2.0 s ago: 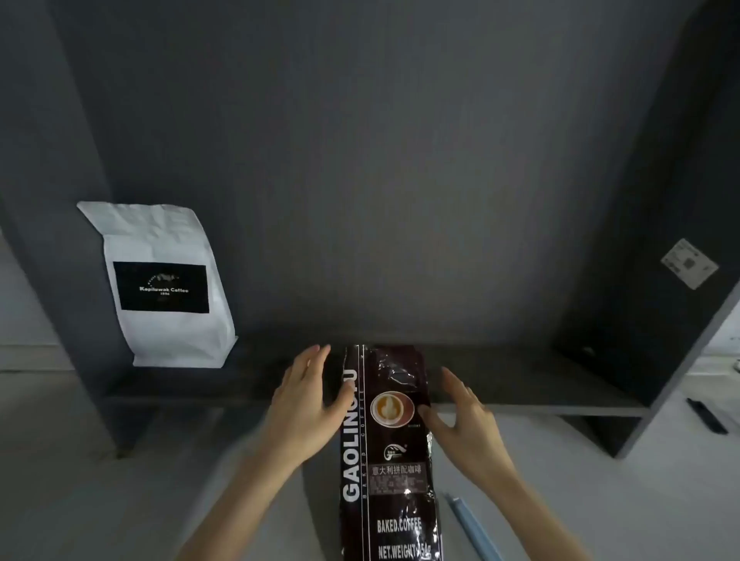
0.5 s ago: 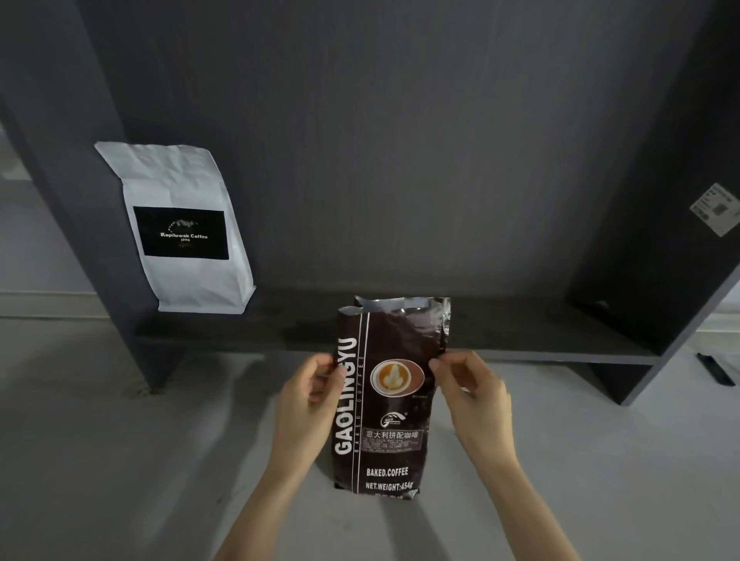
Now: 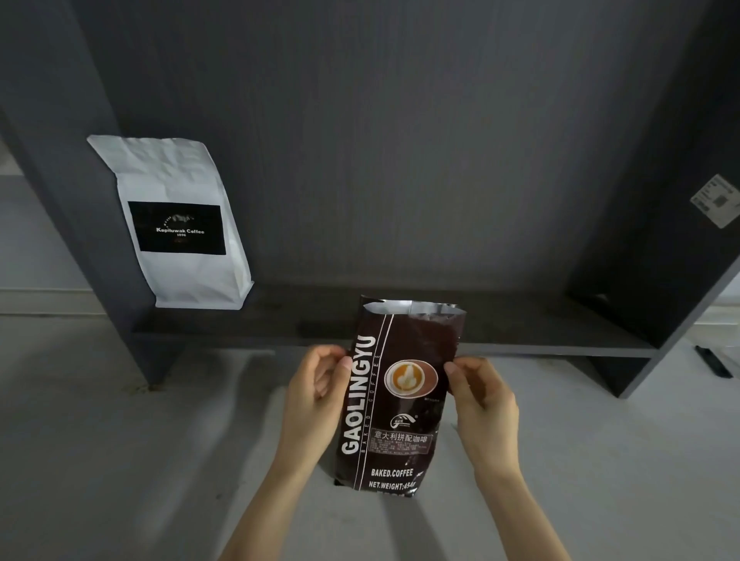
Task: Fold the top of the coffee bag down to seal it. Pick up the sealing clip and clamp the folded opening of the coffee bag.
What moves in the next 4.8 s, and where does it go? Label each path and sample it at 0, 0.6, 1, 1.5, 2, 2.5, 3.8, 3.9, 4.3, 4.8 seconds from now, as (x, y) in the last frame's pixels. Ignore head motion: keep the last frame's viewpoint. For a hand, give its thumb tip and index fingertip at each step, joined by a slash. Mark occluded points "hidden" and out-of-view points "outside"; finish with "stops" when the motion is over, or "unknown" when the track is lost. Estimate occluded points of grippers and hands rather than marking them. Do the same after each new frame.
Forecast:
dark brown coffee bag: (395, 405) (392, 429) stops
light blue sealing clip: (481, 455) (481, 455) (481, 455) (481, 455) (481, 455) (481, 455) (428, 395) (422, 402) (407, 419) (408, 427)
left hand: (350, 359)/(355, 355) (336, 373)/(359, 370) (351, 369)/(365, 361) (361, 397)/(363, 368) (359, 398)/(358, 397) (356, 393)/(357, 392) (358, 394)/(360, 386) (353, 383)/(363, 386) (342, 378)/(361, 396) (337, 369)/(361, 395)
right hand: (446, 363)/(444, 369) (454, 392)/(442, 378) (445, 383)/(435, 374) (428, 401)/(433, 381) (429, 396)/(436, 389) (484, 458)/(492, 433) (446, 418)/(433, 388) (440, 423)/(423, 395) (423, 430)/(413, 403) (432, 443)/(417, 430)

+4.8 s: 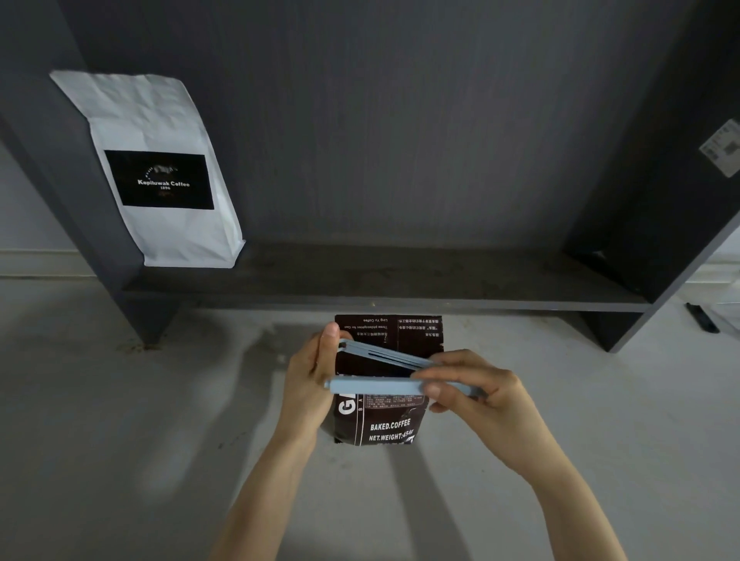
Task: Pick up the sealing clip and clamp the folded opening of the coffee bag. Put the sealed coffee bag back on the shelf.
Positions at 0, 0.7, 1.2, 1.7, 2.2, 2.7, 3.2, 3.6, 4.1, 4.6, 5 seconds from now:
dark brown coffee bag: (384, 379) (387, 377) (383, 380) (381, 381) (382, 381) (376, 385) (378, 390) (378, 390) (380, 374) (377, 368) (359, 327)
light blue sealing clip: (405, 372) (478, 311) (402, 326) (385, 330) (381, 332) (383, 334) (386, 338) (386, 338) (380, 316) (374, 306) (354, 261)
left hand: (333, 322)/(357, 348) (354, 350)/(361, 318) (351, 354)/(340, 301) (349, 358)/(308, 295) (340, 337)/(347, 320) (341, 336)/(343, 323) (344, 337)/(344, 335) (344, 337)/(344, 335) (357, 379)/(346, 335) (350, 399)/(344, 355) (330, 359)/(315, 313)
right hand: (429, 389)/(414, 376) (510, 328)/(506, 328) (431, 328)/(429, 308) (412, 328)/(413, 314) (403, 319)/(402, 294) (353, 328)/(356, 312) (354, 329)/(361, 318) (354, 329)/(361, 319) (417, 330)/(432, 289) (402, 396)/(404, 364) (388, 356)/(386, 327)

